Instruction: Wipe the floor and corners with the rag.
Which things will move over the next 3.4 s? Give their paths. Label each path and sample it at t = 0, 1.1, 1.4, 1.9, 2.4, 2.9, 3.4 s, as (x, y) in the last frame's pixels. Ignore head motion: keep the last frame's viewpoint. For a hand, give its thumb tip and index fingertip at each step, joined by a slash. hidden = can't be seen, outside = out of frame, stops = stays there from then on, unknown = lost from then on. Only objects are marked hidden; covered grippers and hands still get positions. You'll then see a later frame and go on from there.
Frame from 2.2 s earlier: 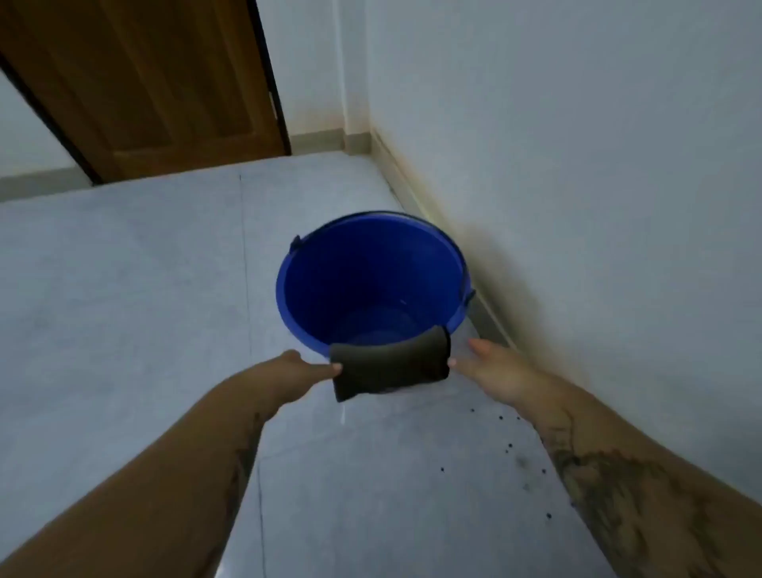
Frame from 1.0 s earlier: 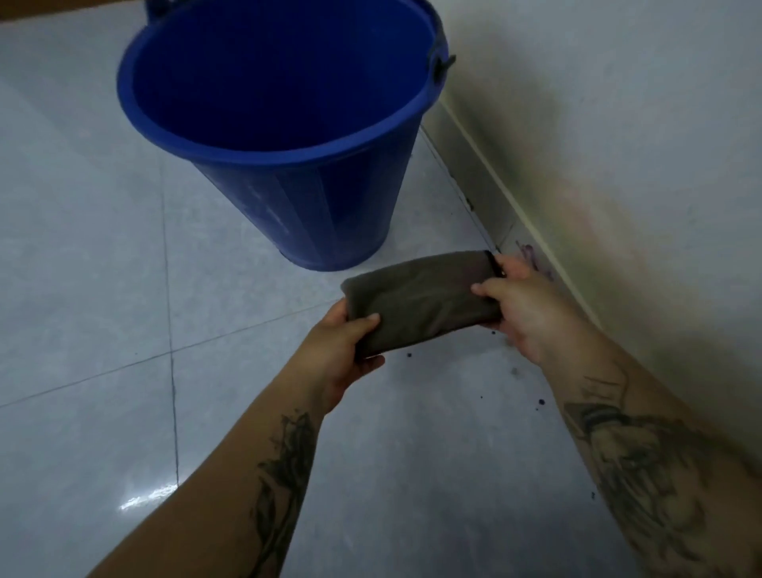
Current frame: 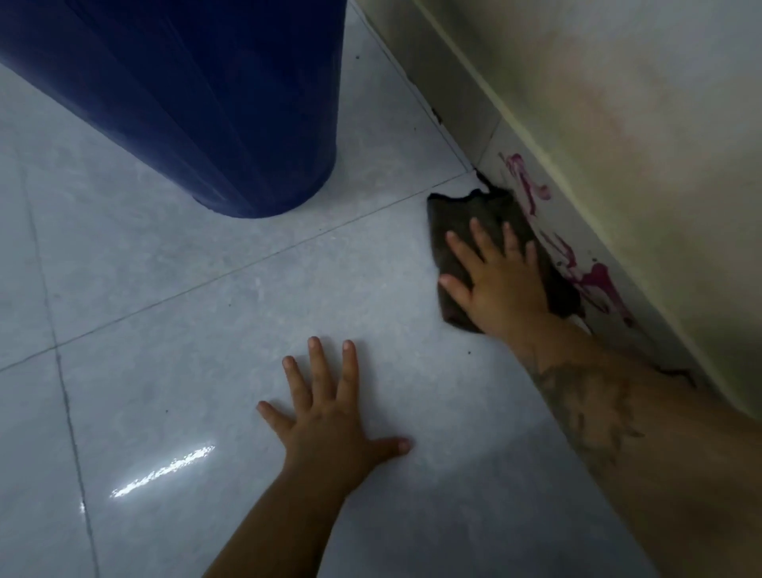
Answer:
dark olive rag: (488, 253) (582, 387) (650, 507) (700, 565) (568, 455) (518, 310) (589, 260)
left hand: (416, 443)/(345, 341) (431, 473)/(367, 335) (436, 475)/(368, 336) (440, 476)/(368, 332) (414, 462)/(354, 325) (438, 469)/(359, 334) (429, 460)/(353, 332)
right hand: (444, 275)/(454, 234) (548, 365)/(560, 353) outside/(602, 493) outside/(659, 547) (540, 532)/(540, 455) (491, 306)/(481, 277) (549, 301)/(542, 270)

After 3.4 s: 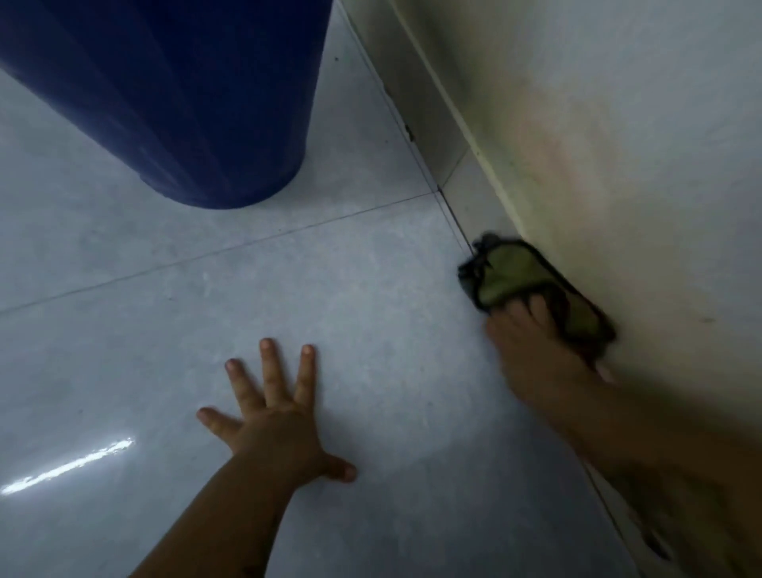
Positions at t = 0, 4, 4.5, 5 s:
dark olive rag: (533, 292) outside (616, 512) (557, 386)
left hand: (368, 476)/(305, 342) (420, 574)/(426, 399) (418, 545)/(416, 393) (421, 544)/(414, 385)
right hand: (495, 326)/(492, 296) outside unknown

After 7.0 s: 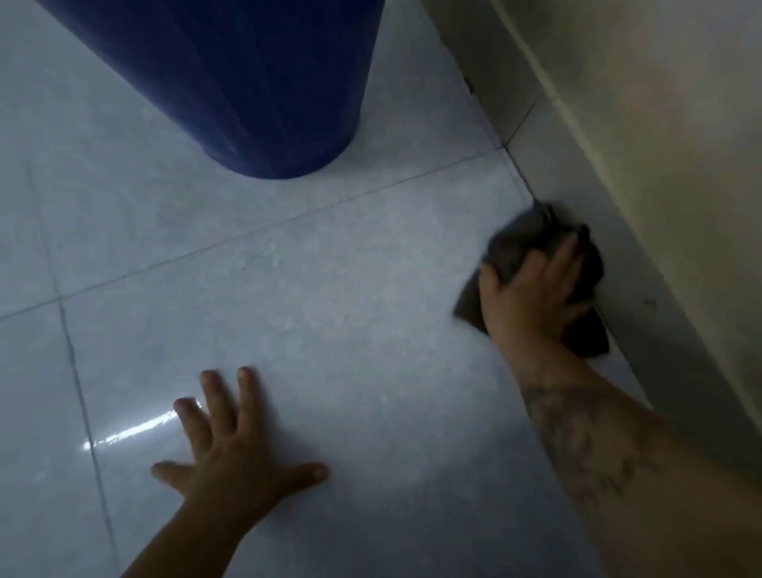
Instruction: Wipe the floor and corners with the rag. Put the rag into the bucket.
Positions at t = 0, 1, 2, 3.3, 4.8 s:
dark olive rag: (538, 280) outside (489, 299) (395, 495) outside
left hand: (342, 461)/(240, 360) outside/(385, 496) (328, 523)/(236, 395) (365, 470)/(303, 386) outside
right hand: (482, 271)/(526, 260) outside (433, 291)/(470, 255) (375, 446)/(356, 366) outside

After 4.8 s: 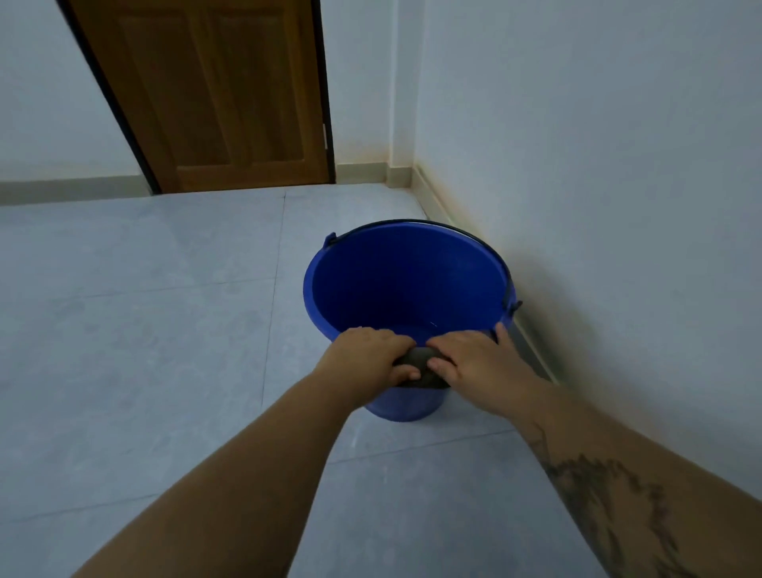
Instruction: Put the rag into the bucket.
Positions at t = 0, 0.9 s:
left hand: (422, 365)/(411, 359) (399, 377)/(403, 331)
right hand: (430, 359)/(428, 355) (435, 379)/(434, 333)

